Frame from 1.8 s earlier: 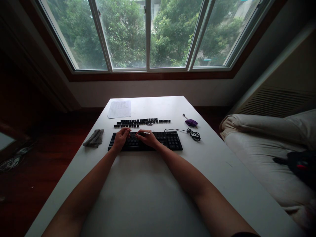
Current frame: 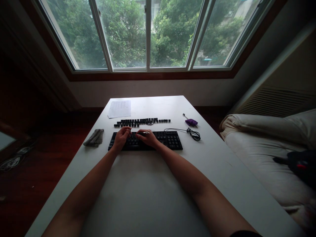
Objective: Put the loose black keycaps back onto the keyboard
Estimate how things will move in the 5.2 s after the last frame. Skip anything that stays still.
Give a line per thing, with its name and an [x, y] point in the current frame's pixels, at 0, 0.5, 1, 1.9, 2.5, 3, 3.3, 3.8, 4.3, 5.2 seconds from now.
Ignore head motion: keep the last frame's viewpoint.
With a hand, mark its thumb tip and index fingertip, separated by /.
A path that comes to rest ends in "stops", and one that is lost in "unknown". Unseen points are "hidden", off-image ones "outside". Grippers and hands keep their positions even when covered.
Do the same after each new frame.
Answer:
keycap puller tool: [144, 133] [144, 133] [146, 133] [145, 131] [152, 126] [151, 125] [153, 126] [150, 123] [158, 135] [155, 132]
black keycap: [129, 129] [130, 130] [130, 130] [130, 129] [139, 124] stops
left hand: [130, 131]/[131, 129] [131, 132]/[131, 128] [131, 131]/[132, 129] [131, 129]/[130, 127] [139, 126]/[140, 124] [140, 126]/[141, 124] [140, 126]/[141, 123] [140, 135]/[141, 133] [141, 143]/[142, 138] [139, 145]/[141, 139]
right hand: [137, 135]/[136, 135] [137, 135]/[136, 135] [138, 135]/[138, 135] [141, 130]/[141, 132] [150, 124]/[150, 127] [149, 124]/[149, 127] [149, 124]/[148, 125] [148, 122]/[147, 121] [154, 135]/[150, 132] [153, 134]/[151, 133]

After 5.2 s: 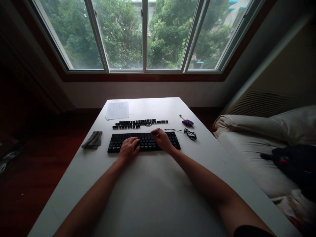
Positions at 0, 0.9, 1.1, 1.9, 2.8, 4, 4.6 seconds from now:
keycap puller tool: [155, 133] [144, 130] [145, 129] [145, 135] [148, 130] [144, 133] [149, 130]
black keycap: hidden hidden hidden hidden hidden [141, 136] [140, 124]
left hand: [140, 146]/[141, 140] [142, 149]/[145, 142] [142, 149]/[145, 142] [141, 149]/[145, 142] [141, 149]/[145, 142] [138, 139]/[141, 137] [139, 127]/[142, 123]
right hand: [153, 135]/[151, 134] [144, 130]/[143, 129] [145, 130]/[144, 128] [145, 137]/[143, 134] [148, 130]/[149, 130] [146, 132]/[146, 131] [150, 128]/[150, 128]

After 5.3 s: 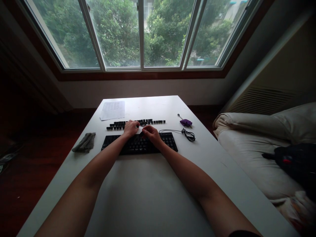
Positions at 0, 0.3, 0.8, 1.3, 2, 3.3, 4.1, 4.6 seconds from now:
keycap puller tool: [143, 132] [143, 132] [143, 132] [146, 127] [144, 130] [141, 135] [143, 130] [143, 130]
left hand: [138, 128]/[140, 126] [137, 128]/[139, 126] [137, 127]/[139, 125] [137, 127]/[139, 125] [139, 134]/[140, 134] [135, 136]/[136, 135] [138, 136]/[140, 134] [136, 135]/[140, 132]
right hand: [143, 131]/[144, 130] [143, 131]/[144, 131] [143, 131]/[143, 131] [148, 125]/[146, 124] [144, 127]/[142, 126] [142, 133]/[143, 135] [146, 128]/[146, 131] [145, 129]/[146, 131]

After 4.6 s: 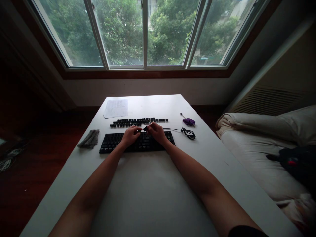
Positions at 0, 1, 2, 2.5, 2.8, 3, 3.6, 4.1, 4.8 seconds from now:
black keycap: [140, 130] [142, 123] [144, 123] [144, 123] [143, 123] [143, 125] [143, 125] hidden hidden
left hand: [139, 133]/[143, 130] [142, 125]/[144, 123] [143, 126]/[146, 122] [143, 125]/[145, 122] [143, 125]/[145, 122] [141, 126]/[144, 123] [139, 134]/[141, 133] stops
right hand: [149, 127]/[149, 129] [148, 129]/[149, 131] [148, 129]/[148, 131] [148, 129]/[149, 132] [148, 129]/[148, 131] [147, 130]/[147, 131] [147, 126]/[147, 127] [142, 132]/[142, 132] [144, 134]/[144, 134]

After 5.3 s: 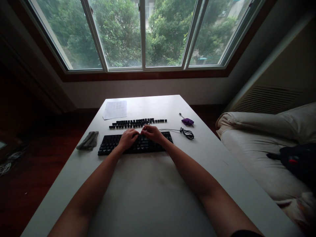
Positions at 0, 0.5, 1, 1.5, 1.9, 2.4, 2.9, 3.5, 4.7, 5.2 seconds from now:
keycap puller tool: [143, 132] [149, 130] [145, 130] [144, 131] [144, 130] [142, 132] [141, 133] [154, 126] stops
black keycap: hidden hidden hidden hidden hidden [138, 134] [137, 133] [135, 131] [146, 125] [145, 124]
left hand: [138, 135]/[140, 135] [140, 137]/[142, 135] [140, 138]/[142, 135] [138, 136]/[141, 134] [138, 136]/[141, 133] [137, 137]/[141, 135] [136, 136]/[140, 132] [135, 133]/[138, 130] [145, 125]/[147, 124] [145, 126]/[146, 125]
right hand: [142, 132]/[143, 133] [150, 125]/[150, 128] [148, 128]/[146, 128] [145, 129]/[144, 129] [145, 129]/[144, 128] [144, 130]/[143, 130] [144, 131]/[142, 130] [157, 120]/[156, 123] stops

